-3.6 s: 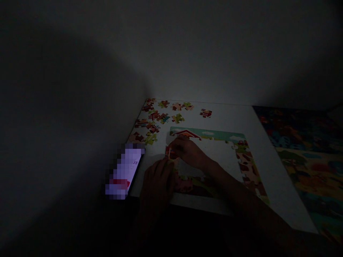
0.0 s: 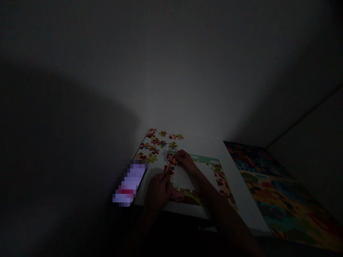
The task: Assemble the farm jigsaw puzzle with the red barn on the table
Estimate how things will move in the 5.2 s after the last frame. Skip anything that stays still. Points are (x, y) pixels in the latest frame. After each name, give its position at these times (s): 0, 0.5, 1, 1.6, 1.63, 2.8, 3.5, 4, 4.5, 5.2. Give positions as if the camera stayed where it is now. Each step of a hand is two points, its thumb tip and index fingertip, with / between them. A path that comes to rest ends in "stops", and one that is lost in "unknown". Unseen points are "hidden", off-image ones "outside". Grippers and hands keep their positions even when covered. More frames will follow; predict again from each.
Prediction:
left hand: (167, 181)/(171, 176) (168, 181)/(171, 176) (168, 180)/(171, 171) (170, 175)/(173, 168) (170, 175)/(173, 168) (173, 175)/(174, 165) (174, 164)/(173, 158) (173, 165)/(172, 157) (172, 165)/(171, 157) (174, 164)/(175, 156)
right hand: (173, 156)/(177, 155) (175, 160)/(174, 151) (173, 158)/(176, 155) (172, 161)/(169, 154) (172, 161)/(170, 154) (176, 157)/(174, 151) stops

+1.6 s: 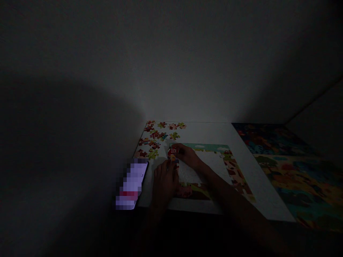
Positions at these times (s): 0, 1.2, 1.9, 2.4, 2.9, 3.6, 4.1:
left hand: (174, 171)/(176, 163) (177, 170)/(177, 159) (178, 158)/(175, 151) (176, 159)/(174, 151) (175, 159)/(173, 151) (177, 158)/(177, 149) (177, 156)/(176, 152)
right hand: (175, 155)/(171, 148) (178, 149)/(176, 143) (177, 150)/(176, 144) (179, 148)/(176, 144) stops

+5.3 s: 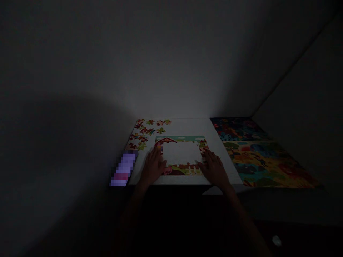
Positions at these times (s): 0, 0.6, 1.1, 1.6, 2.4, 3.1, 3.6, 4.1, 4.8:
left hand: (164, 161)/(162, 150) (170, 169)/(163, 150) (168, 171)/(163, 150) (170, 169)/(161, 151) (169, 167)/(162, 152) (167, 166)/(162, 154) (161, 164)/(163, 155) (161, 163)/(163, 154) (159, 161)/(162, 154)
right hand: (200, 163)/(204, 152) (199, 162)/(202, 148) (204, 169)/(200, 157) (206, 169)/(203, 160) (204, 161)/(203, 155) (195, 150)/(194, 147) (168, 129)/(165, 128) (166, 123)/(166, 122) (165, 123)/(169, 120)

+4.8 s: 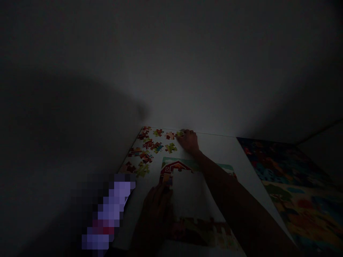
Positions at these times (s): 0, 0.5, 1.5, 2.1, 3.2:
green and pink puzzle piece: (181, 134) (183, 134) (184, 186) (183, 190) (181, 194)
left hand: (166, 204)/(172, 191) (167, 205)/(172, 193) (163, 203)/(168, 190) (164, 200)/(169, 188) (163, 226)/(165, 217)
right hand: (177, 136)/(183, 132) (178, 135)/(186, 135) (185, 187)/(180, 176) (185, 189)/(179, 182) (187, 196)/(179, 187)

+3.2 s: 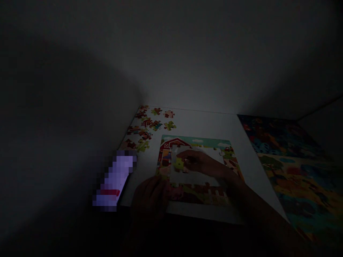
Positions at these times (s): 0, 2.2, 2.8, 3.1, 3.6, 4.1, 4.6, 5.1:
green and pink puzzle piece: (181, 165) (189, 125) stops
orange, red and blue striped barn puzzle piece: (134, 130) (134, 130) (134, 130) (134, 130) (134, 130) (134, 131) (137, 126) (183, 137)
right hand: (186, 166)/(178, 159) (135, 144)/(138, 136) (154, 125)/(153, 123) (148, 129)/(150, 122) (150, 129)/(152, 121) (136, 137)/(139, 129) (141, 130)/(140, 124) (182, 139)/(183, 135)

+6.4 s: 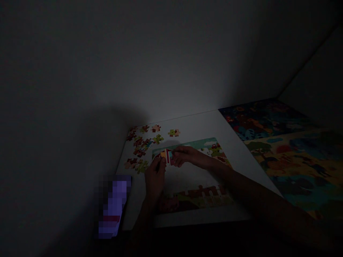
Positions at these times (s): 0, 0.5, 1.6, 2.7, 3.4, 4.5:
left hand: (164, 159)/(165, 164) (170, 165)/(173, 168) (159, 174)/(160, 165) (160, 172)/(161, 164) stops
right hand: (173, 155)/(171, 157) (172, 158)/(173, 154) (172, 164)/(165, 157) (172, 165)/(164, 161) (171, 166)/(166, 162) (177, 157)/(171, 157)

